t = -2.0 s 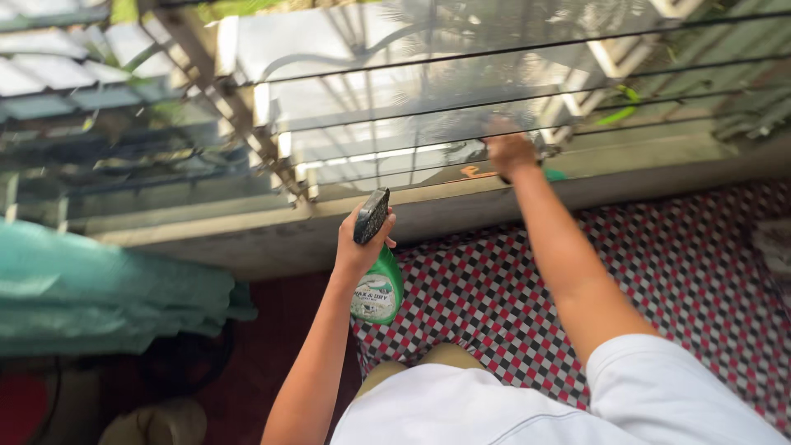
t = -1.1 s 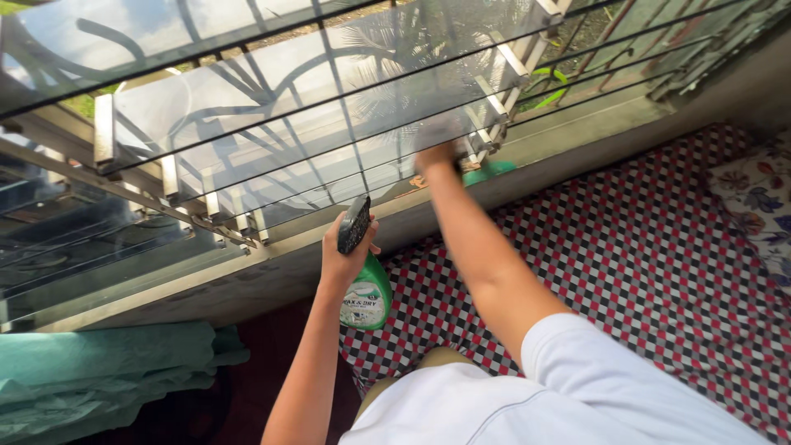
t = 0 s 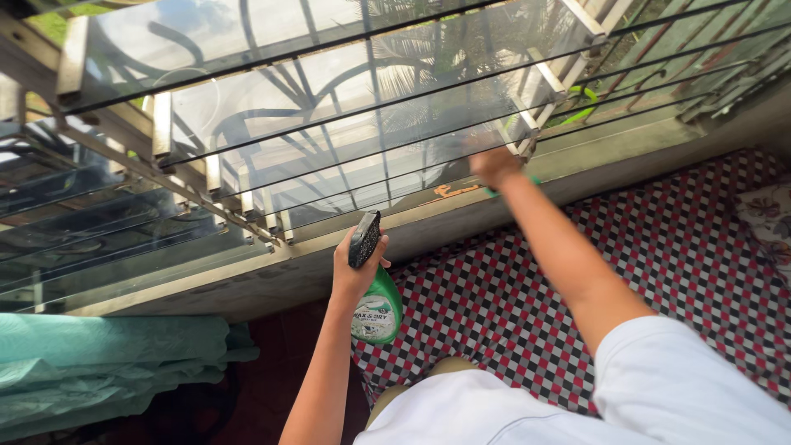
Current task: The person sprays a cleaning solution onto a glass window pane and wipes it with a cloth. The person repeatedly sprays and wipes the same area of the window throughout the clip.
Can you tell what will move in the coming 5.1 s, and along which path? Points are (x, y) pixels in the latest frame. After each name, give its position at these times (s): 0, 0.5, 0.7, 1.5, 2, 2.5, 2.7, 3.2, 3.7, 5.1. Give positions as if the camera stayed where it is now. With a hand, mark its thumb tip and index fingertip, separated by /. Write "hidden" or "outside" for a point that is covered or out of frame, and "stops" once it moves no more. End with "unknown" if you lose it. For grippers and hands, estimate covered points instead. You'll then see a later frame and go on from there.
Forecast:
green spray bottle with black nozzle: (373, 289) (321, 313) (312, 312) (408, 282) (381, 280) (479, 229) (496, 222) (421, 237) (342, 259) (492, 216)
yellow and dark gray cloth: (494, 153) (359, 185) (305, 196) (550, 181) (408, 156) (578, 194) (587, 226) (537, 198) (469, 194) (573, 256)
left hand: (386, 238)/(382, 231) (316, 259)/(311, 251) (306, 258)/(301, 248) (430, 228)/(425, 223) (394, 224)/(389, 218) (511, 171)/(495, 168) (521, 151)/(505, 156) (430, 170)/(420, 178) (324, 188)/(320, 196) (524, 173)/(508, 168)
right hand: (472, 156)/(470, 145) (338, 178)/(340, 169) (284, 209)/(282, 204) (552, 167)/(551, 156) (391, 164)/(382, 153) (582, 175)/(583, 164) (609, 204)/(604, 201) (559, 172)/(548, 167) (481, 166)/(473, 166) (596, 235)/(586, 227)

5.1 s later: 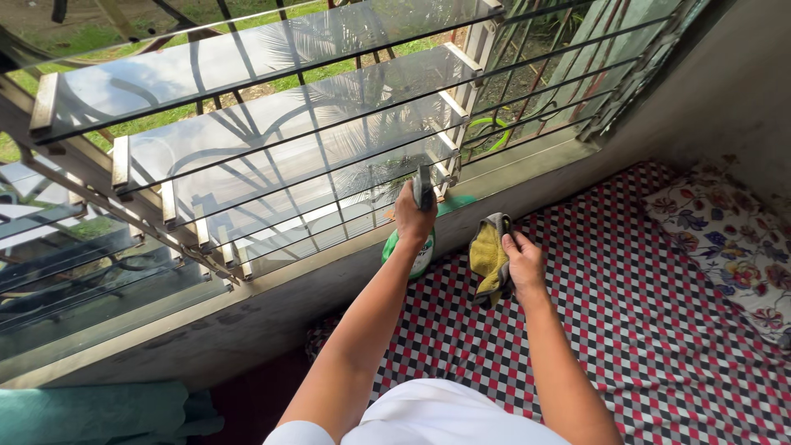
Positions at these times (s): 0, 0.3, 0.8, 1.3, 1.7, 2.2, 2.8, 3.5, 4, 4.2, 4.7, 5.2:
green spray bottle with black nozzle: (413, 231) (395, 235) (322, 255) (254, 286) (303, 264) (365, 240) (250, 295) (293, 266) (306, 265) (313, 262) (310, 261) (302, 260)
yellow and dark gray cloth: (491, 257) (476, 213) (377, 164) (361, 163) (356, 166) (434, 147) (269, 206) (377, 170) (403, 159) (440, 152) stops
left hand: (433, 189)/(420, 185) (405, 190)/(390, 187) (315, 206)/(307, 214) (238, 234)/(234, 238) (305, 209)/(300, 209) (368, 183)/(361, 183) (236, 245)/(228, 240) (303, 227)/(285, 207) (315, 223)/(300, 206) (322, 221)/(304, 203) (319, 222)/(304, 206) (315, 222)/(298, 206)
right hand: (505, 234)/(497, 229) (484, 187)/(481, 191) (342, 144)/(348, 146) (337, 155)/(331, 153) (337, 164)/(337, 167) (412, 119)/(416, 117) (247, 208)/(239, 205) (363, 163)/(363, 161) (385, 155)/(386, 155) (414, 131)/(414, 128) (412, 141)/(412, 139) (412, 144)/(415, 145)

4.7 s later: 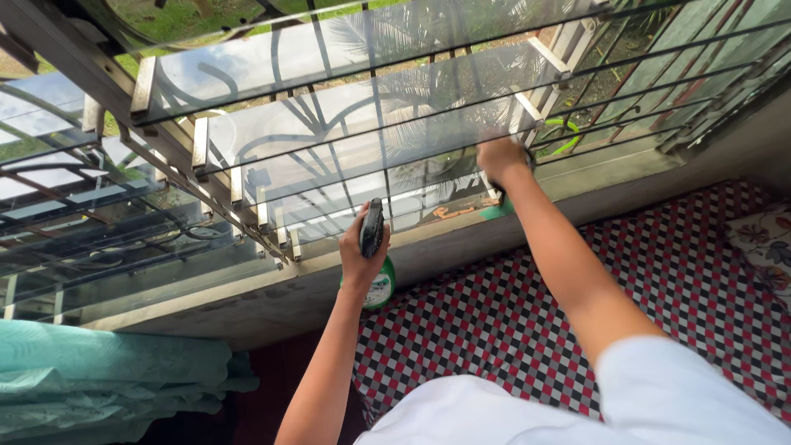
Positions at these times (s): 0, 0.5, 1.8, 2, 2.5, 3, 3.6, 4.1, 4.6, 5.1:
green spray bottle with black nozzle: (374, 262) (366, 260) (345, 262) (304, 274) (270, 278) (257, 278) (260, 283) (267, 280) stops
yellow and dark gray cloth: (509, 162) (509, 163) (463, 165) (346, 196) (460, 163) (308, 207) (291, 209) (296, 213) (303, 214) (304, 220)
left hand: (387, 226)/(373, 207) (382, 224)/(367, 207) (342, 225)/(333, 222) (296, 240)/(282, 233) (264, 249)/(247, 235) (245, 246)/(233, 239) (248, 251)/(239, 237) (255, 249)/(252, 245) (251, 251)/(242, 235) (253, 249)/(246, 237)
right hand: (479, 149)/(478, 147) (479, 153)/(480, 153) (427, 154)/(423, 148) (338, 194)/(327, 190) (432, 153)/(438, 151) (289, 206)/(278, 199) (263, 207)/(255, 204) (267, 195)/(263, 192) (284, 207)/(269, 208) (283, 227)/(267, 224)

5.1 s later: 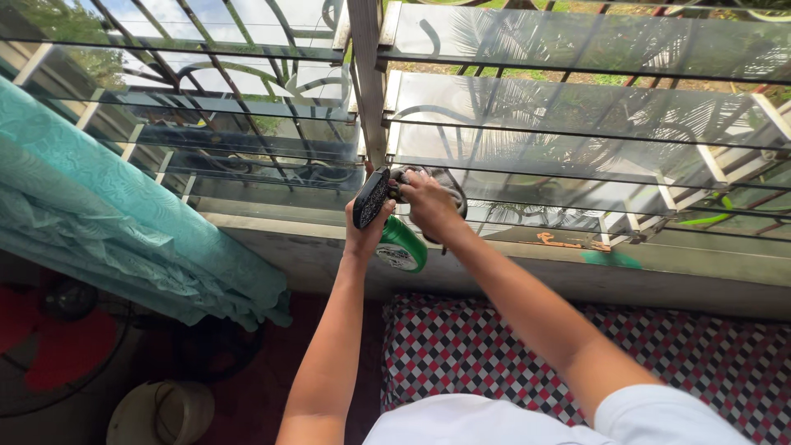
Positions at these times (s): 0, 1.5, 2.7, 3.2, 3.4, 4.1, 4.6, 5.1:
green spray bottle with black nozzle: (392, 230) (393, 230) (390, 228) (395, 232) (400, 229) (405, 223) (443, 260) (444, 255)
yellow and dark gray cloth: (435, 195) (508, 202) (432, 190) (569, 211) (474, 195) (509, 203) (589, 204) (631, 197)
left hand: (394, 202)/(391, 190) (393, 204)/(392, 188) (387, 202)/(385, 192) (394, 201)/(390, 185) (399, 199)/(395, 180) (402, 195)/(369, 156) (457, 238)/(452, 222) (475, 239)/(477, 223)
right hand: (416, 194)/(403, 187) (501, 201)/(476, 195) (429, 195)/(410, 189) (547, 194)/(539, 184) (469, 196)/(454, 186) (504, 200)/(498, 193) (568, 181)/(570, 174) (607, 171)/(605, 165)

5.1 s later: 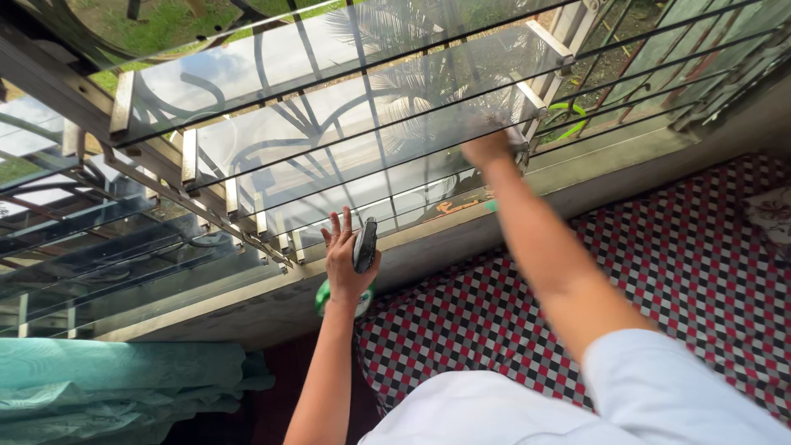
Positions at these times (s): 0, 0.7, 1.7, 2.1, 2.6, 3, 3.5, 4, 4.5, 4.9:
green spray bottle with black nozzle: (350, 278) (353, 280) (347, 279) (349, 276) (346, 275) (325, 281) (307, 305) (312, 299) (299, 313) (303, 311)
yellow and dark gray cloth: (494, 143) (478, 156) (467, 162) (409, 179) (468, 149) (395, 184) (378, 186) (481, 159) (309, 214) (448, 172)
left hand: (373, 249)/(367, 232) (375, 250)/(369, 238) (370, 248)/(364, 229) (373, 246)/(366, 228) (371, 250)/(363, 231) (332, 254)/(321, 239) (303, 277)/(293, 267) (310, 268)/(302, 260) (297, 281)/(287, 267) (301, 283)/(292, 271)
right hand: (465, 129)/(462, 123) (446, 143)/(447, 134) (459, 161)/(446, 152) (393, 171)/(384, 162) (433, 141)/(431, 137) (372, 173)/(374, 172) (354, 184)/(356, 178) (449, 153)/(446, 151) (303, 224)/(287, 225) (424, 175)/(412, 169)

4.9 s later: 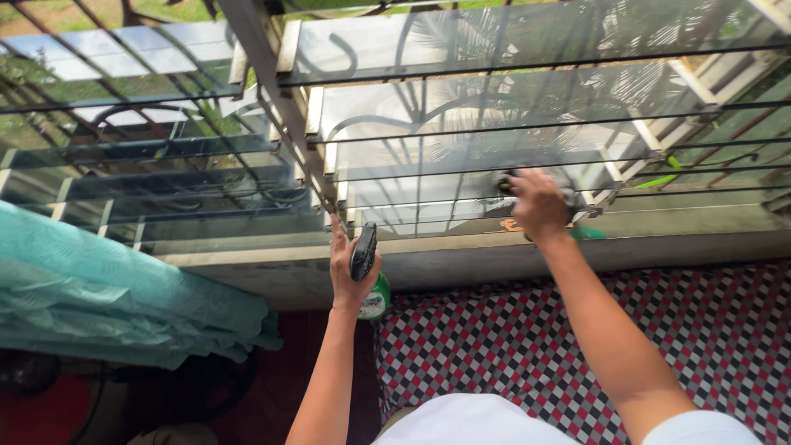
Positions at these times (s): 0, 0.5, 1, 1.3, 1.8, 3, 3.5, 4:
green spray bottle with black nozzle: (368, 279) (355, 283) (347, 290) (340, 294) (350, 293) (380, 284) (380, 286) (406, 273)
yellow and dark gray cloth: (541, 193) (407, 202) (434, 196) (387, 187) (396, 192) (541, 187) (383, 188) (606, 191)
left hand: (375, 253)/(369, 240) (360, 258)/(353, 243) (351, 264)/(343, 246) (344, 269)/(337, 253) (358, 267)/(350, 245) (387, 258)/(383, 246) (385, 259)/(380, 246) (414, 249)/(411, 236)
right hand: (516, 189)/(506, 181) (408, 204)/(387, 200) (421, 194)/(411, 189) (362, 165)/(354, 155) (376, 184)/(369, 184) (520, 173)/(512, 166) (380, 195)/(364, 189) (585, 176)/(584, 176)

